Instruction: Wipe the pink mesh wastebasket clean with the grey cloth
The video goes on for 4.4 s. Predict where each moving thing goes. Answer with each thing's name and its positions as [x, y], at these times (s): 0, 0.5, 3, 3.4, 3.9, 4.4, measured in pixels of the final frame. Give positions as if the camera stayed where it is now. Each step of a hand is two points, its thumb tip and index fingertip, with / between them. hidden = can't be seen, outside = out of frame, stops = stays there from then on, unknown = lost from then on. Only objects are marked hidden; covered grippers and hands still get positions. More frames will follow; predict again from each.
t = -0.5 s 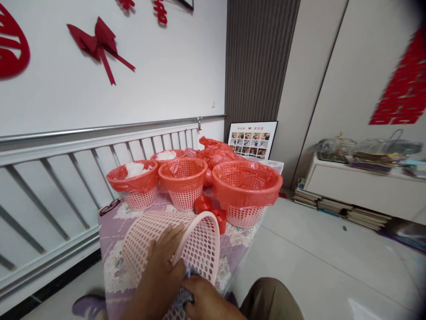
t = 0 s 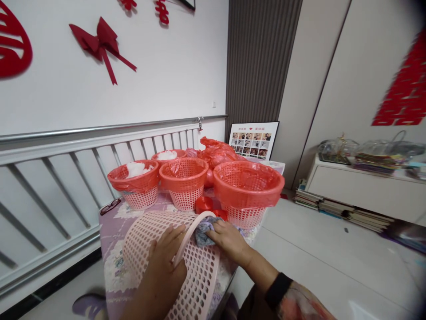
pink mesh wastebasket: [172, 258] [175, 255] [163, 265] [158, 271] stops
grey cloth: [206, 231] [186, 302] [157, 260] [188, 240] [195, 237] [197, 246]
left hand: [177, 262]/[186, 231] [181, 255]/[191, 226] [128, 294]/[141, 266] [122, 303]/[132, 272] unknown
right hand: [209, 239]/[206, 235] outside/[182, 314] [154, 261]/[149, 255] [190, 247]/[187, 230] [200, 242]/[201, 222] unknown

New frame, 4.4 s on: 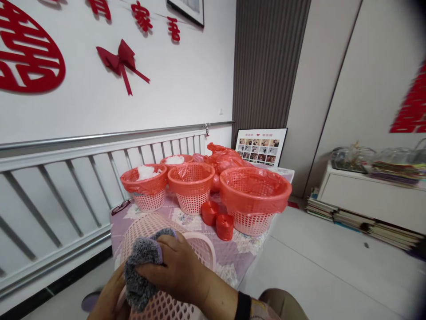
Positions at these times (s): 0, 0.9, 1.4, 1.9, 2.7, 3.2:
grey cloth: [203, 248] [205, 263] [167, 240] [170, 250] [204, 243] [161, 257]
left hand: [130, 285]/[139, 263] [121, 298]/[130, 268] [128, 289]/[129, 260] [124, 285]/[132, 255] [118, 296]/[124, 266] [134, 281]/[146, 253]

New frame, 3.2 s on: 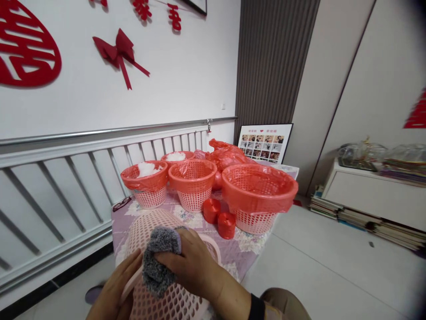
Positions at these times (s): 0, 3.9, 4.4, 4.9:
grey cloth: [160, 259] [207, 278] [189, 241] [165, 261]
right hand: [162, 258]/[158, 255] [216, 280]/[222, 259] [192, 251]/[188, 237] [172, 260]/[168, 247]

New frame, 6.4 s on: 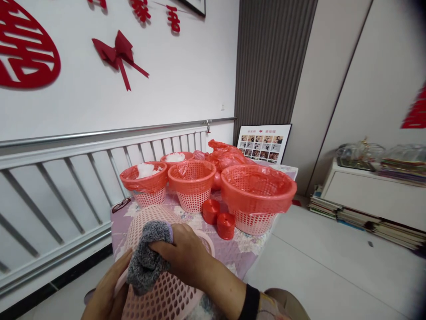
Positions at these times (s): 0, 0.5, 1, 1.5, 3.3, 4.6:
pink mesh wastebasket: [165, 262] [162, 262] [163, 262] [164, 261] [164, 268] [166, 273]
grey cloth: [148, 256] [190, 246] [201, 272] [169, 255] [154, 266] [172, 243]
left hand: [130, 276]/[134, 253] [125, 282]/[126, 257] unknown
right hand: [156, 253]/[150, 245] [203, 252]/[201, 232] [208, 269]/[215, 254] [179, 259]/[172, 242] [166, 264]/[161, 243] [188, 245]/[177, 225]

